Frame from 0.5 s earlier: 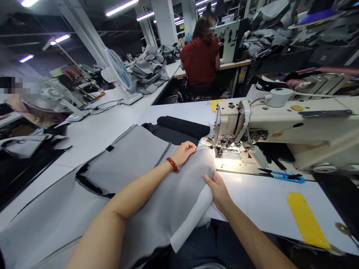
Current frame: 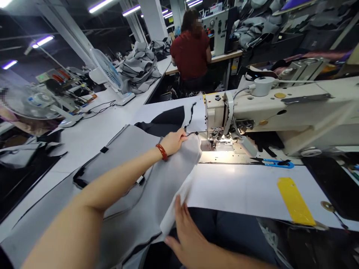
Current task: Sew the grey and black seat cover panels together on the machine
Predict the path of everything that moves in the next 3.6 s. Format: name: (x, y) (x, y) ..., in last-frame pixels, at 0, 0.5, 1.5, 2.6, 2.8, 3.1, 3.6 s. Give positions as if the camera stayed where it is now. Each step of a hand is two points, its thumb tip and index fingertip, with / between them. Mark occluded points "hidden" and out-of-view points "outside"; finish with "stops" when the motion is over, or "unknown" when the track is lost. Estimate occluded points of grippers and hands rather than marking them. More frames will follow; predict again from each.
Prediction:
grey and black seat cover: (132, 183) (138, 164) (146, 138) (132, 177) (130, 177) (140, 166) (156, 142)

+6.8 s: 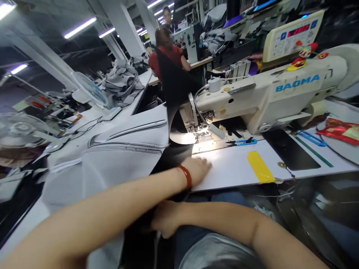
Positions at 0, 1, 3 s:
grey and black seat cover: (118, 161) (130, 155) (142, 160)
left hand: (197, 170)/(203, 164) (191, 142)/(193, 142) (196, 142)/(197, 143)
right hand: (159, 236)/(153, 234) (194, 180)/(190, 180) (208, 168)/(200, 165)

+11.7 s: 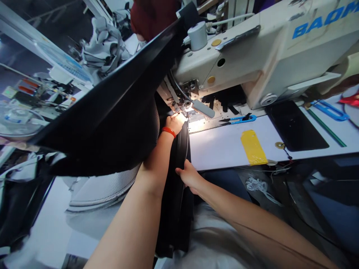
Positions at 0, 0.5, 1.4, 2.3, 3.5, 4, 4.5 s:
grey and black seat cover: (121, 164) (120, 167) (127, 166) (139, 158) (143, 142) (141, 133) (135, 130)
right hand: (176, 170)/(175, 163) (177, 168)/(176, 163) (191, 164)/(186, 166) (195, 184)/(187, 189) (195, 161)/(191, 159) (190, 147)/(187, 149) (193, 168)/(184, 166)

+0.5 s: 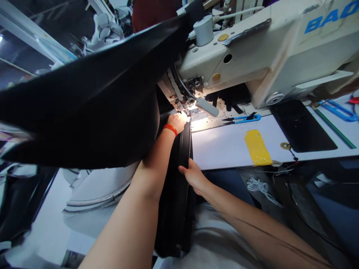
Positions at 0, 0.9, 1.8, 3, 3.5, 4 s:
grey and black seat cover: (121, 164) (127, 164) (140, 156) (144, 140) (142, 131) (136, 128)
right hand: (178, 167)/(178, 161) (193, 163)/(187, 165) (196, 183)/(188, 188) (196, 160)/(193, 159) (191, 146)/(188, 148) (195, 167)/(186, 165)

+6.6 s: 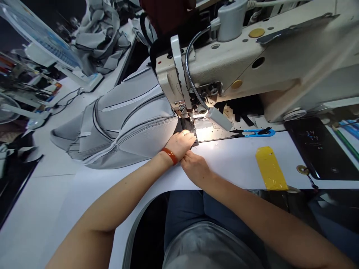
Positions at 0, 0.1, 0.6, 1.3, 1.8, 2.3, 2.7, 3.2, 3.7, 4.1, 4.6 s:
grey and black seat cover: (129, 123) (127, 125) (127, 117) (158, 126) (151, 123) (120, 118) stops
small curved grey and black panel: hidden hidden hidden outside outside hidden (329, 193) (186, 207) (157, 122) stops
left hand: (190, 143)/(192, 143) (188, 144)/(193, 141) (185, 138)/(190, 134) (185, 134)/(189, 129) (187, 140)/(192, 134) (201, 154)/(211, 151) (224, 178)/(240, 173) (192, 227)/(202, 209) (186, 133)/(185, 138) (182, 133)/(182, 137) (187, 133)/(190, 131)
right hand: (182, 158)/(179, 160) (183, 157)/(180, 161) (181, 149)/(180, 152) outside outside unknown

